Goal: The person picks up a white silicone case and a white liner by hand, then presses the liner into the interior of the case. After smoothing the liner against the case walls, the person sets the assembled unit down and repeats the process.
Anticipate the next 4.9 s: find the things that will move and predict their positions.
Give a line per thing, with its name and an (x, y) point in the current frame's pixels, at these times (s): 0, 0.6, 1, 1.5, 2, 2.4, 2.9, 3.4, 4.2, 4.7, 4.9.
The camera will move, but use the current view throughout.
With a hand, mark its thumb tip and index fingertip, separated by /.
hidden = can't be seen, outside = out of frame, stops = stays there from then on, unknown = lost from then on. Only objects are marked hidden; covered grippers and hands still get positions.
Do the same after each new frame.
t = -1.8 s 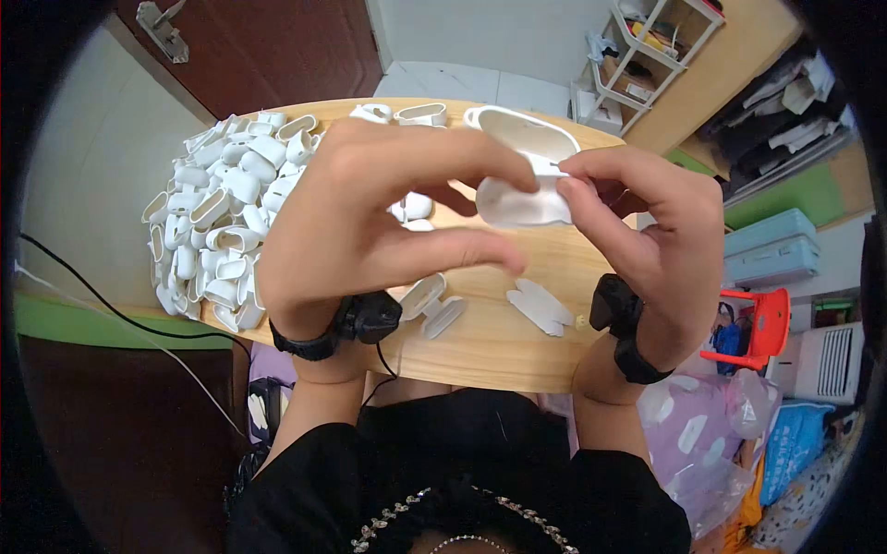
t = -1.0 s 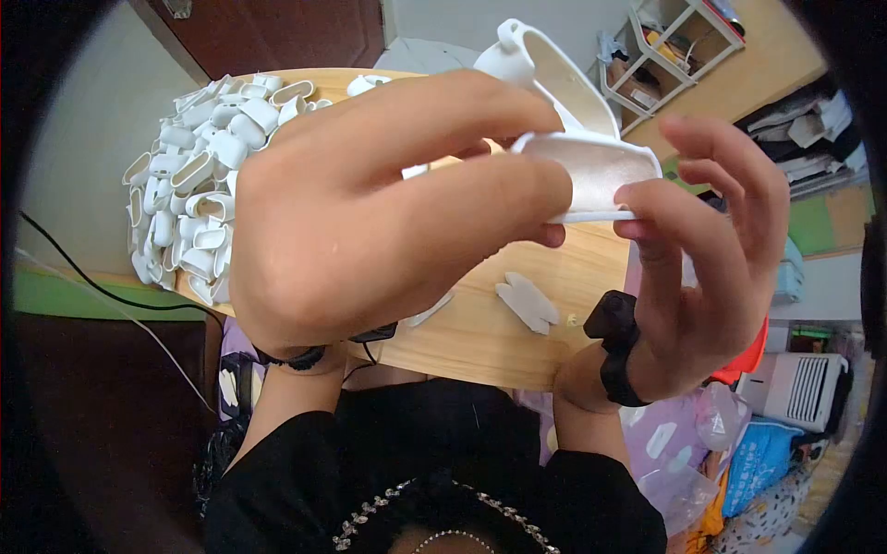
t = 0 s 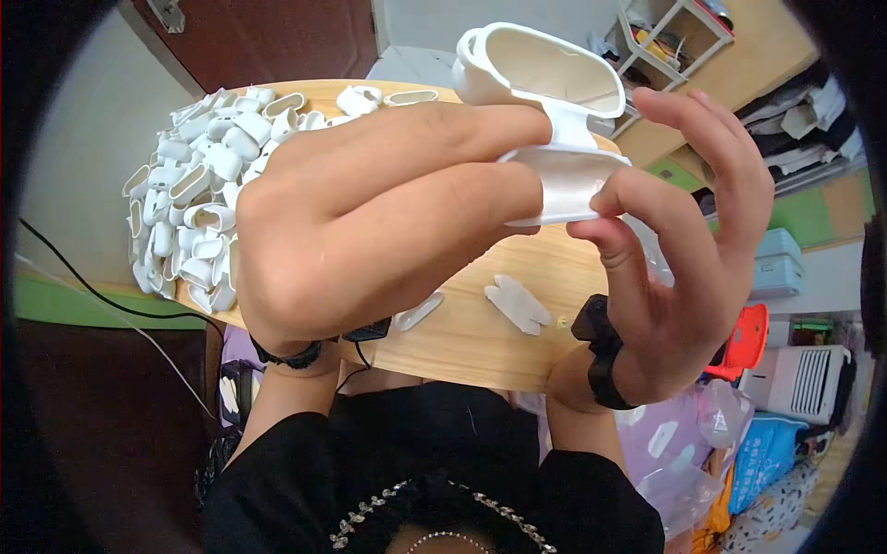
white silicone earbud case: (552, 122) (554, 136) (528, 102) (521, 97) (520, 129) (517, 103) (526, 112) (541, 108) (550, 170) (687, 312) (779, 485)
thin white liner: (568, 187) (549, 183) (522, 143) (511, 143) (526, 175) (525, 163) (530, 172) (557, 158) (571, 240) (704, 331) hidden
left hand: (526, 223)/(509, 183) (526, 218)/(550, 114) (490, 128)/(507, 81) (494, 124)/(523, 76) (494, 153)/(523, 120) (478, 148)/(501, 118) (543, 206)/(542, 125) (537, 146)/(538, 102) (533, 332)/(507, 242) (561, 439)/(564, 368) (569, 502)/(614, 462)
right hand: (564, 217)/(609, 190) (601, 174)/(614, 128) (564, 141)/(570, 116) (558, 128)/(560, 109) (572, 164)/(580, 144) (584, 154)/(591, 116) (579, 152)/(574, 122) (595, 143)/(592, 107) (596, 281)/(625, 239) (709, 358)/(729, 350) (739, 534)/(763, 497)

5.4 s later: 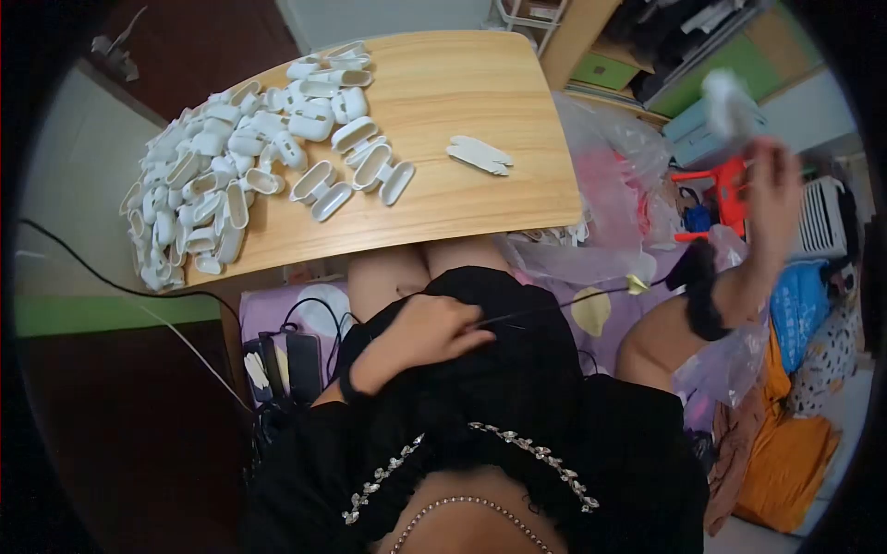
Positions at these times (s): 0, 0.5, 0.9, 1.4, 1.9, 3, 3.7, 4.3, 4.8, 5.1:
white silicone earbud case: (384, 175) (384, 175) (384, 175) (403, 155) outside outside outside outside outside outside
thin white liner: hidden (470, 153) (455, 146) (472, 120) outside outside outside outside outside outside
left hand: (487, 340)/(463, 328) (369, 231)/(346, 217) (407, 203)/(371, 189) (414, 178)/(394, 157) (421, 11)/outside outside outside outside outside outside
right hand: (758, 141)/(751, 138) (480, 144)/(486, 134) (462, 153)/(470, 146) (483, 118)/(487, 113) (417, 14)/outside outside outside outside outside outside

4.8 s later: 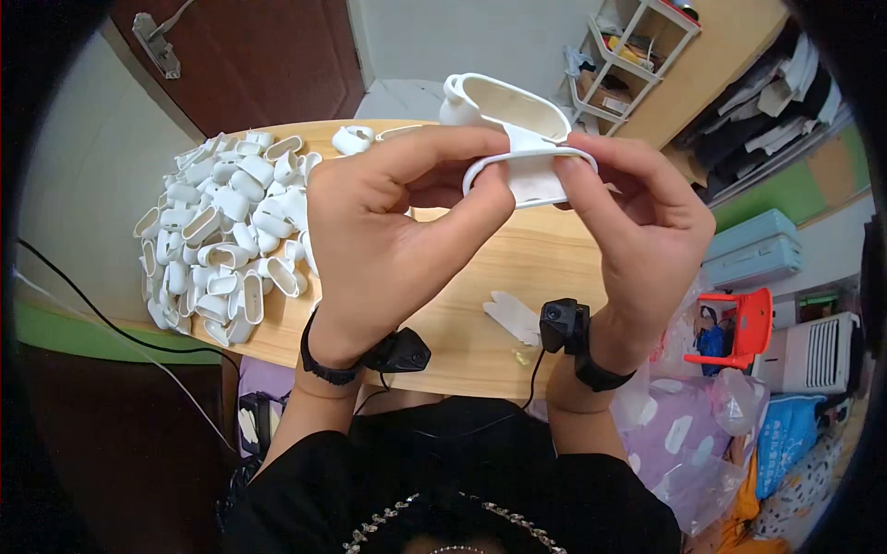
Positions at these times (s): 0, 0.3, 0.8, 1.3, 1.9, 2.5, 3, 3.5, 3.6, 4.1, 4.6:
white silicone earbud case: (521, 140) (501, 131) (515, 166) (511, 182) (487, 251) (488, 228) (510, 163) (502, 156) (500, 149) (509, 149) (543, 195)
thin white liner: (534, 180) (515, 161) (539, 210) (530, 224) (504, 295) (517, 268) (539, 210) (537, 204) (536, 203) (534, 197) (561, 241)
left hand: (498, 174)/(496, 140) (485, 157)/(476, 128) (505, 272)/(492, 227) (498, 317)/(479, 228) (429, 322)/(441, 295) (450, 329)/(455, 281) (492, 206)/(500, 173) (502, 210)/(510, 182) (500, 200)/(507, 170) (480, 198)/(511, 161) (487, 295)/(508, 243)
right hand: (568, 164)/(574, 135) (553, 145)/(557, 132) (568, 228)/(575, 204) (543, 249)/(575, 218) (560, 310)/(559, 277) (566, 260)/(568, 191) (560, 181)/(574, 150) (548, 190)/(562, 142) (549, 191)/(562, 136) (568, 171)/(567, 143) (602, 225)/(609, 173)

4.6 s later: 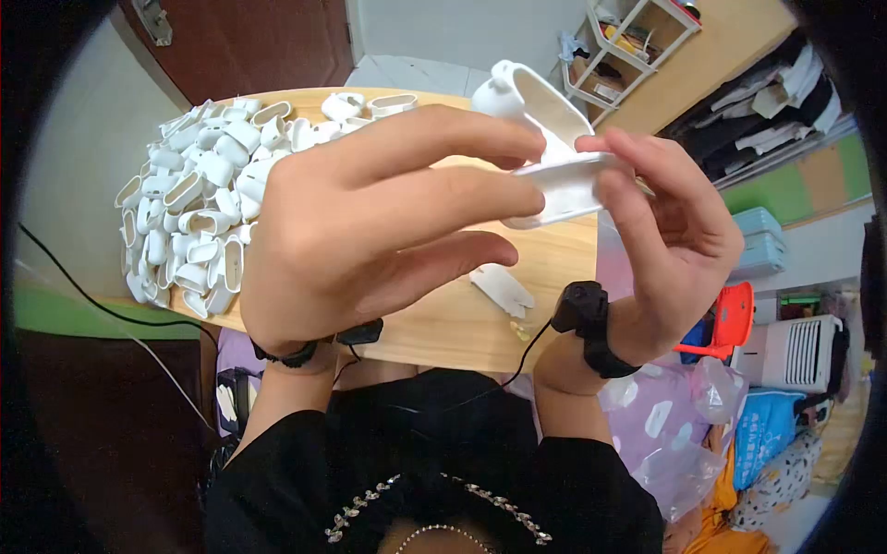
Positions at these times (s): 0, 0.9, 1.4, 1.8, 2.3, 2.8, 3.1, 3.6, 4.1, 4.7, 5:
white silicone earbud case: (552, 144) (604, 349) hidden hidden hidden hidden hidden hidden hidden hidden hidden
white silicone earbud case: hidden (318, 313) (334, 280) (379, 300) (474, 282) (486, 267) (464, 232) (467, 149) (609, 84) (534, 57) (521, 61)
thin white liner: hidden (489, 339) (489, 339) (483, 329) (502, 327) (534, 352) (408, 459) hidden hidden outside outside
left hand: (489, 244)/(517, 185) (365, 335)/(338, 320) (345, 313)/(320, 290) (378, 327)/(368, 300) (470, 308)/(461, 276) (478, 300)/(473, 259) (454, 284)/(454, 228) (453, 218)/(439, 144) (561, 172)/(584, 74) (490, 85)/(499, 45) (488, 98)/(483, 48)
right hand: (606, 181)/(616, 130) (597, 385)/(608, 376) (488, 299)/(497, 282) (497, 294)/(501, 284) (500, 289)/(505, 281) (561, 285)/(572, 280) (487, 309)/(493, 290) (490, 276)/(481, 230) (630, 139)/(668, 90) (574, 91)/(583, 63) (576, 95)/(583, 65)

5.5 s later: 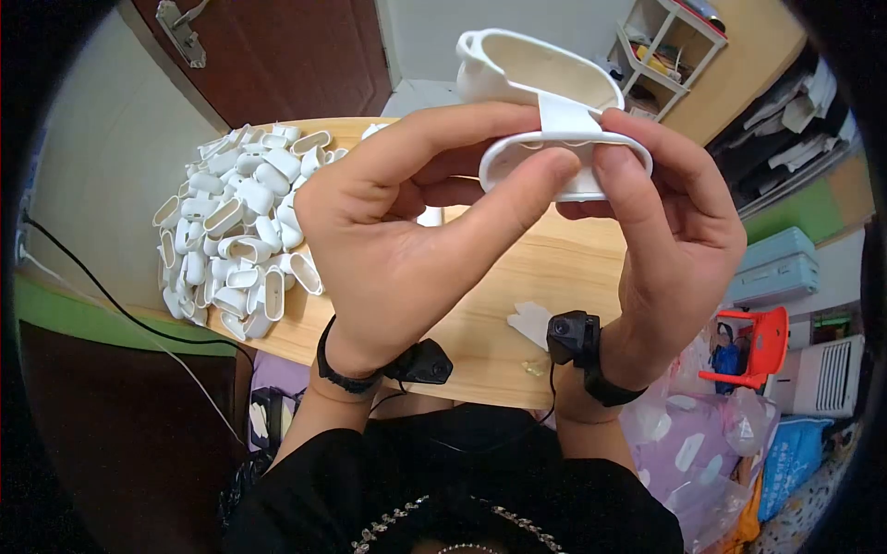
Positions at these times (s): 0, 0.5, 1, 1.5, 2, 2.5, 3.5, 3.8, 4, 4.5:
white silicone earbud case: (554, 116) (520, 120) (497, 166) (502, 234) (504, 261) (504, 184) (489, 162) (469, 159) (468, 154) (472, 183)
thin white liner: (571, 169) (553, 153) (526, 203) (504, 279) (509, 320) (524, 223) (499, 205) (475, 197) (480, 198) (486, 232)
left hand: (541, 168)/(528, 112) (505, 147)/(479, 110) (518, 307)/(487, 219) (501, 407)/(439, 277) (459, 420)/(450, 293) (509, 200)/(462, 104) (469, 199)/(450, 152) (471, 190)/(464, 159) (467, 191)/(469, 154) (450, 216)/(473, 162)
right hand: (609, 159)/(614, 105) (578, 173)/(632, 82) (544, 242)/(573, 206) (546, 357)/(569, 270) (562, 397)/(588, 308) (572, 216)/(583, 158) (544, 172)/(543, 143) (531, 172)/(528, 150) (524, 171)/(525, 143) (533, 270)/(536, 226)

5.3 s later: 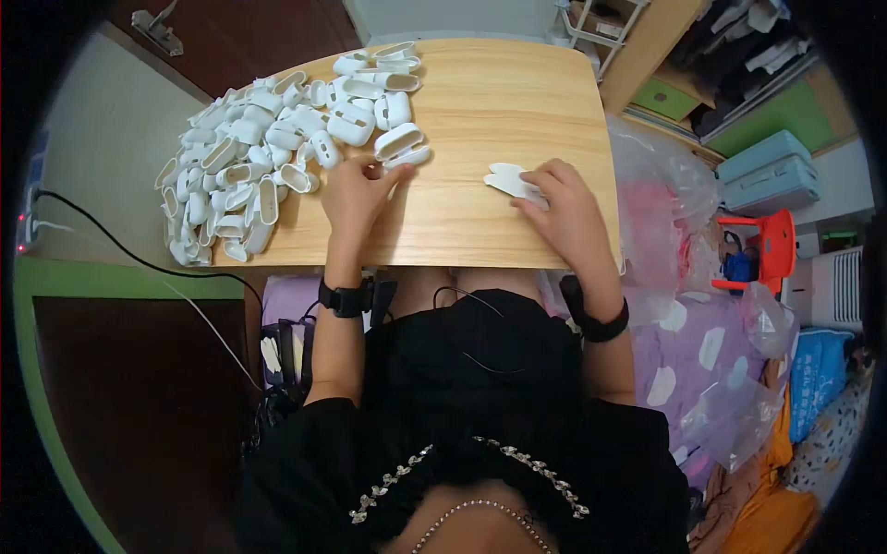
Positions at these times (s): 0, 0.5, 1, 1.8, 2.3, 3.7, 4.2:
white silicone earbud case: (402, 147) (403, 146) (444, 149) outside outside (515, 2) (517, 4)
thin white liner: (513, 180) (499, 175) (502, 128) outside outside outside (504, 2)
left hand: (411, 171)/(378, 177) (405, 167)/(385, 173) (423, 156)/(412, 131) (491, 8)/outside (494, 7)/outside (494, 12)/outside (490, 29)/outside
right hand: (520, 201)/(527, 182) (512, 181)/(515, 178) (468, 107)/(470, 91) (530, 9)/outside outside outside (531, 20)/(541, 2)

